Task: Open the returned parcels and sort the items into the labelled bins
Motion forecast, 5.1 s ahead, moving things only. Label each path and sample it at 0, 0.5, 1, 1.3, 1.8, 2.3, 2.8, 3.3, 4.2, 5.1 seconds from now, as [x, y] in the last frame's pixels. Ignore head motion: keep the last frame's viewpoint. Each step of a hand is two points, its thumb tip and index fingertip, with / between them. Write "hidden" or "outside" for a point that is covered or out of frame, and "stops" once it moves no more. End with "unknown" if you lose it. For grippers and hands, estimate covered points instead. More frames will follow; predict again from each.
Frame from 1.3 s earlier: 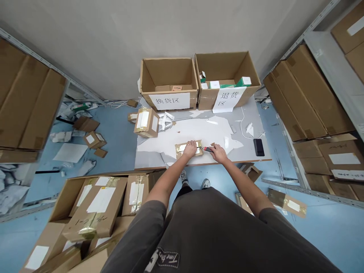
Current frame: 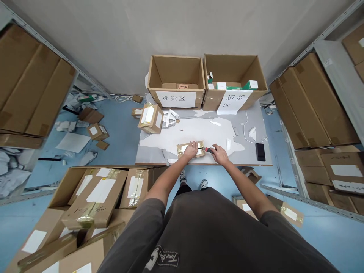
small taped cardboard parcel: [191, 150] [191, 151] [191, 152] [191, 151] [191, 151] [191, 151] [192, 154] [192, 152] [193, 148] [187, 142]
red and black utility knife: [209, 150] [210, 151] [212, 153] [212, 151] [210, 148] [210, 148] [214, 147] [218, 149] [213, 141] [208, 143]
left hand: [194, 149]/[197, 143] [194, 151]/[197, 144] [194, 152]/[197, 144] [195, 151]/[197, 144] [194, 151]/[196, 144] [195, 151]/[197, 144] [194, 152]/[197, 145] [199, 157]/[199, 145] [187, 156]/[197, 149] [193, 150]/[195, 141]
right hand: [212, 154]/[210, 149] [212, 155]/[210, 150] [214, 155]/[212, 150] [214, 154]/[212, 149] [214, 152]/[211, 147] [214, 151]/[211, 147] [215, 149]/[213, 145] [219, 152]/[218, 146] [213, 144]/[214, 139] [210, 144]/[207, 143]

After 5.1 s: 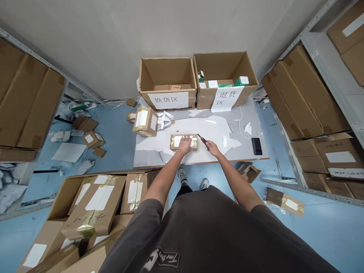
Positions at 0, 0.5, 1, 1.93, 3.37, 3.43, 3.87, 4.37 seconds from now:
red and black utility knife: [204, 142] [204, 144] [205, 144] [205, 147] stops
right hand: [206, 142]/[204, 142] [205, 143]/[204, 146] [205, 142]/[205, 146] [205, 144]/[207, 149] [204, 145]/[205, 149] stops

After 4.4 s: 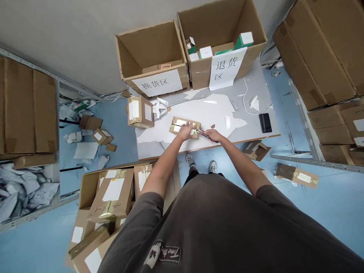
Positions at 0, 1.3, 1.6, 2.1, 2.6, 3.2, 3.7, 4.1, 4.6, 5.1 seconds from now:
red and black utility knife: [204, 133] [206, 137] [206, 137] [206, 136] [206, 136] [206, 140] [208, 142] [214, 138] [213, 128] [212, 136]
left hand: [193, 140]/[193, 123] [192, 140]/[194, 125] [192, 140]/[193, 124] [192, 141]/[194, 125] [193, 141]/[194, 124] [193, 140]/[193, 125] [192, 141]/[193, 125] [192, 140]/[193, 130] [191, 132]/[194, 126] [192, 131]/[194, 127]
right hand: [204, 133]/[206, 137] [205, 137]/[206, 137] [205, 138]/[205, 138] [205, 138]/[205, 138] [205, 138]/[205, 139] [206, 142]/[205, 142] [208, 143]/[208, 143] [213, 135]/[214, 138] [215, 125]/[210, 128] [211, 134]/[211, 135]

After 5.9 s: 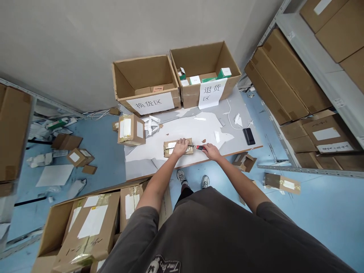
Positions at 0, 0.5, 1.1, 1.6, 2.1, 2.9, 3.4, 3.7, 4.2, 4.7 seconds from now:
small taped cardboard parcel: [179, 148] [179, 148] [178, 148] [179, 148] [179, 144] [185, 149] [185, 149] [183, 150] [187, 150] [187, 151]
red and black utility knife: [200, 147] [199, 146] [200, 142] [209, 140] [212, 135] [220, 135] [223, 140] stops
left hand: [185, 146]/[188, 142] [186, 148]/[189, 142] [185, 148]/[187, 143] [186, 148]/[186, 143] [186, 150]/[182, 138] [184, 153]/[177, 142] [178, 152]/[174, 142] [179, 153]/[182, 147] [184, 155]/[184, 150] [184, 162]/[184, 156]
right hand: [201, 150]/[201, 147] [201, 149]/[200, 145] [204, 145]/[203, 142] [209, 142]/[209, 141] [212, 132]/[212, 136] [216, 136]/[217, 133] [185, 150]/[189, 142] [189, 151]/[189, 141] [193, 156]/[198, 144] [193, 155]/[197, 144]

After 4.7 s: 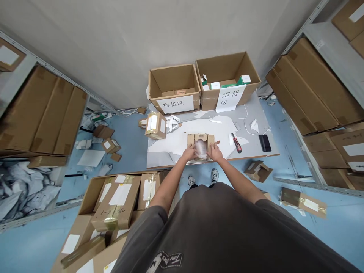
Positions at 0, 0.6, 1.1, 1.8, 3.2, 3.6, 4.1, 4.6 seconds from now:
small taped cardboard parcel: [201, 148] [200, 145] [201, 144] [199, 144] [173, 145] stops
small orange product box: [201, 148] [201, 148] [201, 148] [201, 148] [174, 144] [175, 145] stops
clear bubble wrap: [201, 149] [201, 149] [201, 149] [201, 149] [176, 145] [176, 146] [178, 147] [178, 148]
left hand: [198, 158]/[198, 153] [198, 162]/[198, 152] [199, 161]/[199, 156] [203, 152]/[197, 148] [180, 147]/[171, 146] stops
right hand: [206, 152]/[211, 143] [204, 136]/[205, 134] [202, 128]/[207, 130] [205, 148]/[208, 137] [180, 148]/[180, 137] stops

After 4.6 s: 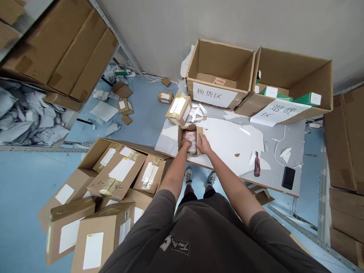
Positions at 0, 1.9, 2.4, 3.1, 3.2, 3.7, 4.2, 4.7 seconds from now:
small orange product box: [191, 140] [243, 151] [239, 150] [234, 151] [234, 152] [235, 151] [237, 150] [249, 146]
clear bubble wrap: [192, 143] [244, 156] [238, 152] [223, 148] [222, 150] [219, 148] stops
left hand: [193, 143]/[187, 138] [236, 155]/[233, 150] [233, 156]/[231, 150] [212, 149]/[211, 143] [212, 151]/[210, 142] [223, 153]/[223, 150] unknown
right hand: [195, 144]/[199, 133] [241, 155]/[241, 156] [235, 155]/[237, 158] [233, 157]/[236, 158] [233, 157]/[236, 158] [238, 157]/[240, 156] [235, 154]/[237, 155] [249, 149]/[251, 149]

